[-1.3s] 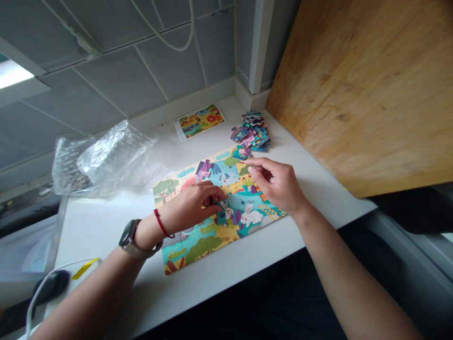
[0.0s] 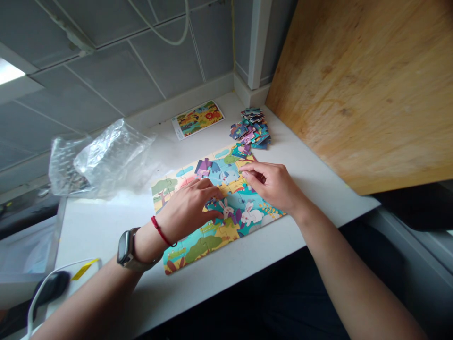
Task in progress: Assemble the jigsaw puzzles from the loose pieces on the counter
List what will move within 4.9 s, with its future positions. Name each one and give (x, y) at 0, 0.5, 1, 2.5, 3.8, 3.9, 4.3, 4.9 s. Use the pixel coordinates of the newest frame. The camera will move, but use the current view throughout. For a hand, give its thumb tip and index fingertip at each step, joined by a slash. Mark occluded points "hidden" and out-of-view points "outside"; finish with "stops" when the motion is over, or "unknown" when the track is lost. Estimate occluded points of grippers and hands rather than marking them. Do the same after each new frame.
left hand: (220, 213)/(221, 200) (219, 213)/(222, 202) (220, 213)/(221, 202) (219, 214)/(217, 202) (220, 211)/(216, 202) (219, 211)/(216, 203) (220, 212)/(217, 203) (206, 176)/(209, 159)
right hand: (245, 174)/(238, 174) (244, 174)/(238, 175) (243, 175)/(237, 175) (243, 176)/(237, 176) (283, 139)/(276, 145) stops

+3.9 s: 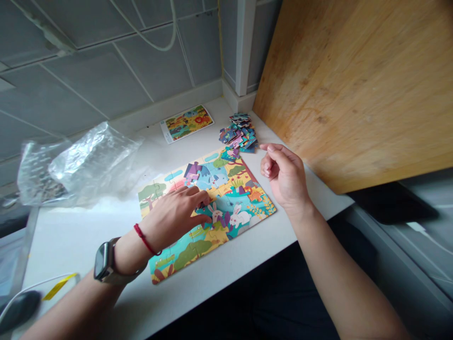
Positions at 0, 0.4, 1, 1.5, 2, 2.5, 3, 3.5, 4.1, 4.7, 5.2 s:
purple puzzle piece with dark edge: (193, 172) (193, 172) (191, 173) (189, 173) (184, 172) (191, 190) (205, 211) (220, 201) (220, 211) (227, 205) (224, 209)
left hand: (209, 215)/(205, 206) (210, 215)/(206, 207) (196, 179)/(198, 162) (194, 177)/(194, 166) (188, 174)/(192, 165) (185, 181)/(201, 177) (204, 199)/(213, 196) (213, 201)/(220, 192) (210, 199)/(221, 193) (222, 209)/(226, 210) (217, 199)/(226, 194)
right hand: (267, 144)/(261, 149) (267, 144)/(261, 150) (265, 145)/(260, 150) (263, 148)/(259, 151) (260, 150)/(257, 152) (248, 159)/(245, 161) (216, 202)/(219, 199) (228, 202)/(230, 180) (229, 208)/(233, 199) (235, 192)/(241, 186) (232, 203)/(230, 189)

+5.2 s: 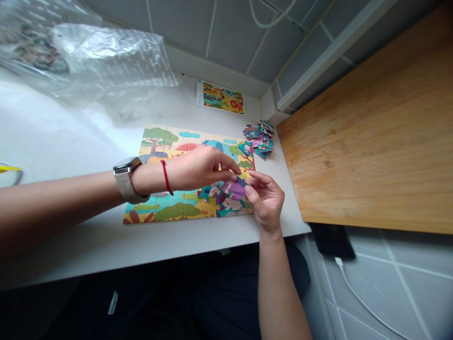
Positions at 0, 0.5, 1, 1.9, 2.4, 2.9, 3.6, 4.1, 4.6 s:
purple puzzle piece with dark edge: (239, 187) (261, 169) (249, 173) (256, 183) (253, 186) stops
left hand: (235, 176)/(240, 176) (222, 184)/(227, 183) (220, 204)/(237, 194) (221, 212)/(234, 204) stops
right hand: (245, 186)/(247, 174) (267, 172)/(268, 173) (253, 179)/(249, 169) (258, 185)/(255, 176) (258, 178)/(260, 177) (253, 181)/(250, 178) (250, 186)/(249, 177) (256, 186)/(254, 173) (254, 193)/(253, 175)

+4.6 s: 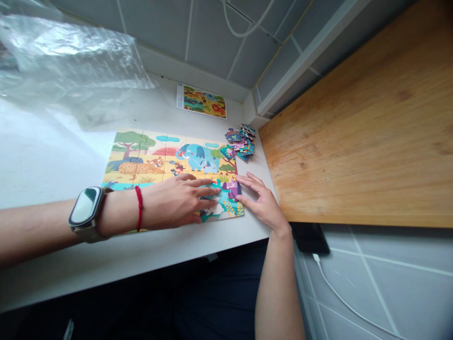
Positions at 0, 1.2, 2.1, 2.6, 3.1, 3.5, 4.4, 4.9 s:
purple puzzle piece with dark edge: (234, 190) (240, 175) (232, 172) stops
left hand: (201, 217)/(215, 208) (202, 218)/(215, 208) (191, 176)/(200, 170) (173, 204)/(178, 191) (176, 204)/(177, 187) (174, 204)/(176, 189) (176, 200)/(181, 186) (181, 186)/(184, 178)
right hand: (236, 196)/(234, 178) (242, 183)/(243, 169) (256, 167)/(253, 167) (248, 155)/(249, 157) (237, 147)/(246, 146) (245, 145)/(250, 150) unknown

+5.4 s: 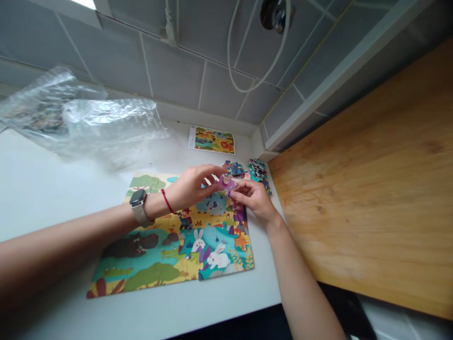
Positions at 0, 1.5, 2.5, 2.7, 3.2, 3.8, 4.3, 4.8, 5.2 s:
purple puzzle piece with dark edge: (240, 213) (240, 213) (241, 213) (242, 210) (241, 211) (235, 208) (235, 205) stops
pink and lilac puzzle piece: (227, 184) (224, 200) (224, 207) (224, 209) (225, 208) (221, 208) stops
left hand: (221, 185)/(227, 175) (214, 198)/(228, 197) (222, 213)/(229, 205) (222, 214)/(228, 207) (222, 214)/(228, 207) (222, 213)/(226, 209) (224, 212)/(226, 207) stops
right hand: (228, 194)/(233, 195) (234, 198)/(233, 182) (238, 211)/(243, 208) (237, 217)/(241, 205) (238, 218)/(239, 207) (234, 213)/(230, 203) (236, 205)/(232, 196) (233, 212)/(230, 194) (235, 210)/(232, 195)

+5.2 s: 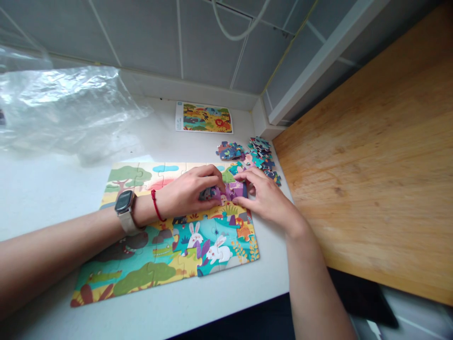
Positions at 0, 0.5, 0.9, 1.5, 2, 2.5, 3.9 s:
purple puzzle piece with dark edge: (237, 190) (238, 200) (240, 199) (237, 197) stops
pink and lilac puzzle piece: (218, 193) (225, 189) (224, 189) (218, 186) (218, 186) (218, 183) (214, 179)
pink and teal puzzle piece: (249, 161) (249, 161) (249, 161) (249, 161) (258, 155) (235, 189) (222, 188)
left hand: (222, 199)/(225, 193) (219, 192)/(223, 188) (218, 192)/(222, 188) (209, 180)/(219, 180) (214, 182)/(223, 178) (216, 183)/(223, 179) (208, 177)/(221, 176)
right hand: (235, 197)/(231, 181) (234, 189)/(228, 185) (236, 191)/(236, 189) (257, 165)/(265, 155) (263, 161)/(268, 157) (231, 186)/(233, 176) (214, 196)/(220, 188)

